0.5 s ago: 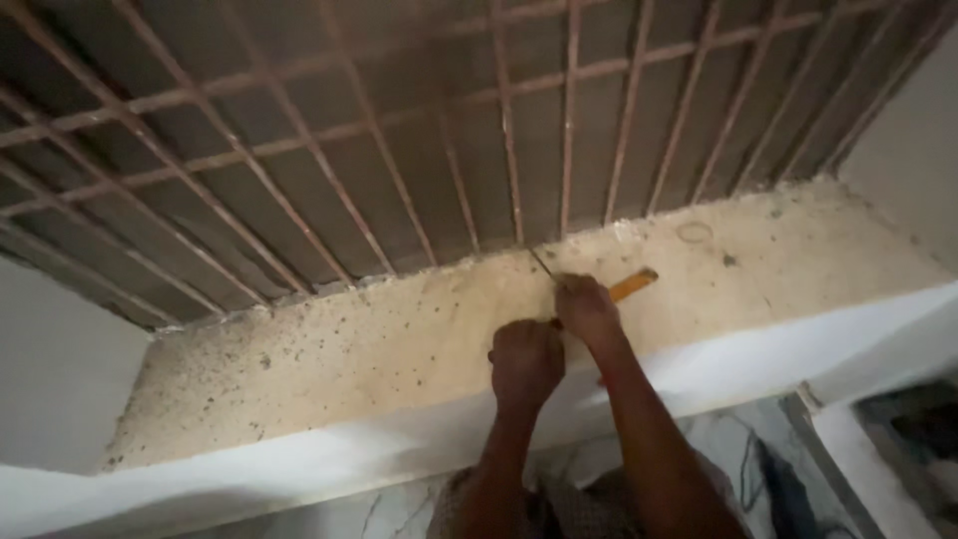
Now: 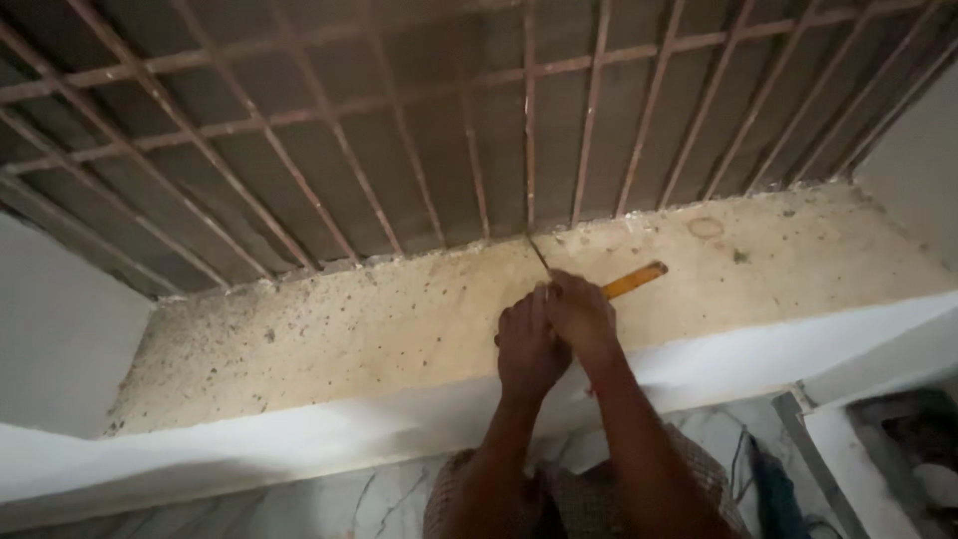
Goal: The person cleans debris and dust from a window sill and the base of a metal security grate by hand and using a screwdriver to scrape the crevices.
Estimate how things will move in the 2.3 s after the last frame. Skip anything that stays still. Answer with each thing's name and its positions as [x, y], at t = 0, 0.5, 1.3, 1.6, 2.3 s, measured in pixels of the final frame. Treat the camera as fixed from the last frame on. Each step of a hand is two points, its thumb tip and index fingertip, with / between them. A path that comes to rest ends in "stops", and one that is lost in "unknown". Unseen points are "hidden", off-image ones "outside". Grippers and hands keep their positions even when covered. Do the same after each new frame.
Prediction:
left hand: [559, 325]/[546, 288] [553, 328]/[540, 292] [501, 297]/[498, 287] [471, 255]/[478, 267] [485, 236]/[487, 236]
right hand: [553, 290]/[551, 283] [567, 282]/[566, 278] [562, 286]/[562, 273] stops

